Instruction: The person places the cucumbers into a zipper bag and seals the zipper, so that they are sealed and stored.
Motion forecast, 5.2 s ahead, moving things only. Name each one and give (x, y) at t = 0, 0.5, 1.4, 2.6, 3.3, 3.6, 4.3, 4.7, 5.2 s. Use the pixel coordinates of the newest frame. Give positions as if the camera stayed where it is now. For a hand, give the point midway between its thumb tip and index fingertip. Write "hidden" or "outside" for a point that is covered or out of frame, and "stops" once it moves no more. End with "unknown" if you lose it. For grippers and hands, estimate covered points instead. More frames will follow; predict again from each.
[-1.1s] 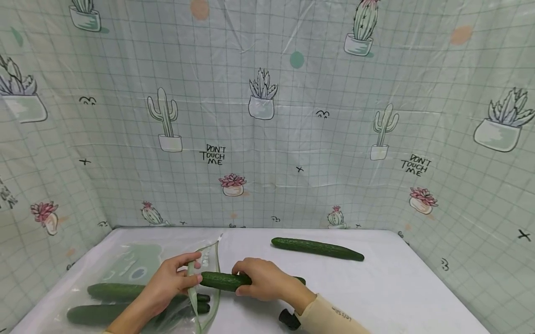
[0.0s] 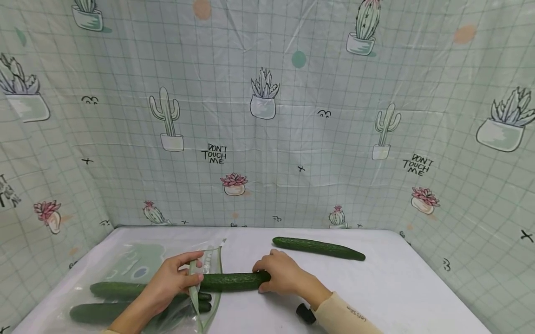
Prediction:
green cucumber: (234, 282) (234, 282) (192, 279) (187, 279) (167, 276) stops
right hand: (257, 280) (272, 278) (232, 279) (236, 281) (214, 287) (211, 287) (245, 276) (276, 258) (299, 242)

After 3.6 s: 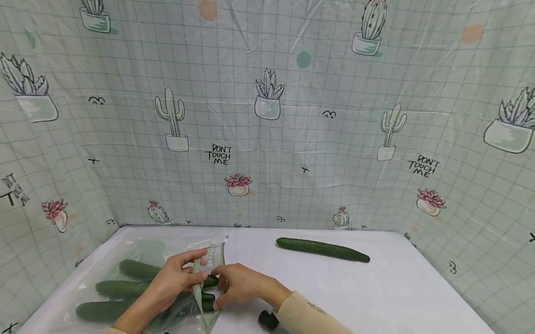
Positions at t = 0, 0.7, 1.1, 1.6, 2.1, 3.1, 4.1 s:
green cucumber: (324, 249) (324, 249) (324, 249) (324, 249) (324, 248) (308, 261) (249, 268)
right hand: (215, 287) (248, 276) (279, 258) (303, 242) (315, 244) (303, 259) (247, 268)

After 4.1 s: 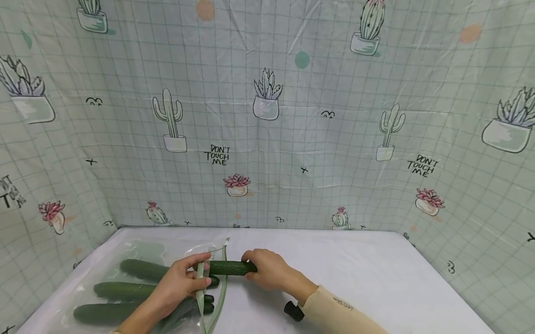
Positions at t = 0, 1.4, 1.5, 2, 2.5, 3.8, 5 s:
green cucumber: (247, 269) (241, 274) (241, 274) (239, 273) (215, 268) (195, 270) (171, 267)
right hand: (246, 269) (269, 276) (274, 277) (280, 278) (256, 271) (241, 280) (217, 282)

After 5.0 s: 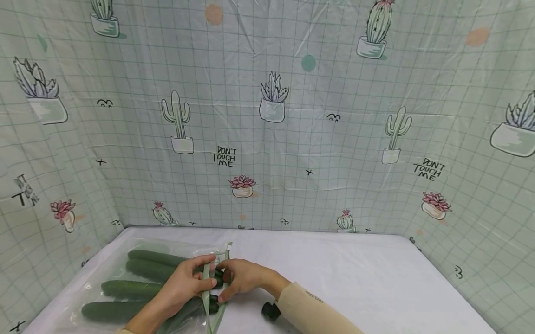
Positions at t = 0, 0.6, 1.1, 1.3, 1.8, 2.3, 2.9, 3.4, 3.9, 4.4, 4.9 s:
left hand: (219, 265) (221, 267) (221, 271) (221, 271) (221, 271) (218, 256) (224, 236) (226, 239) (229, 244) stops
right hand: (220, 280) (232, 276) (235, 264) (234, 260) (233, 251) (231, 246) (231, 246) (231, 247) (231, 246) (230, 248) (231, 256)

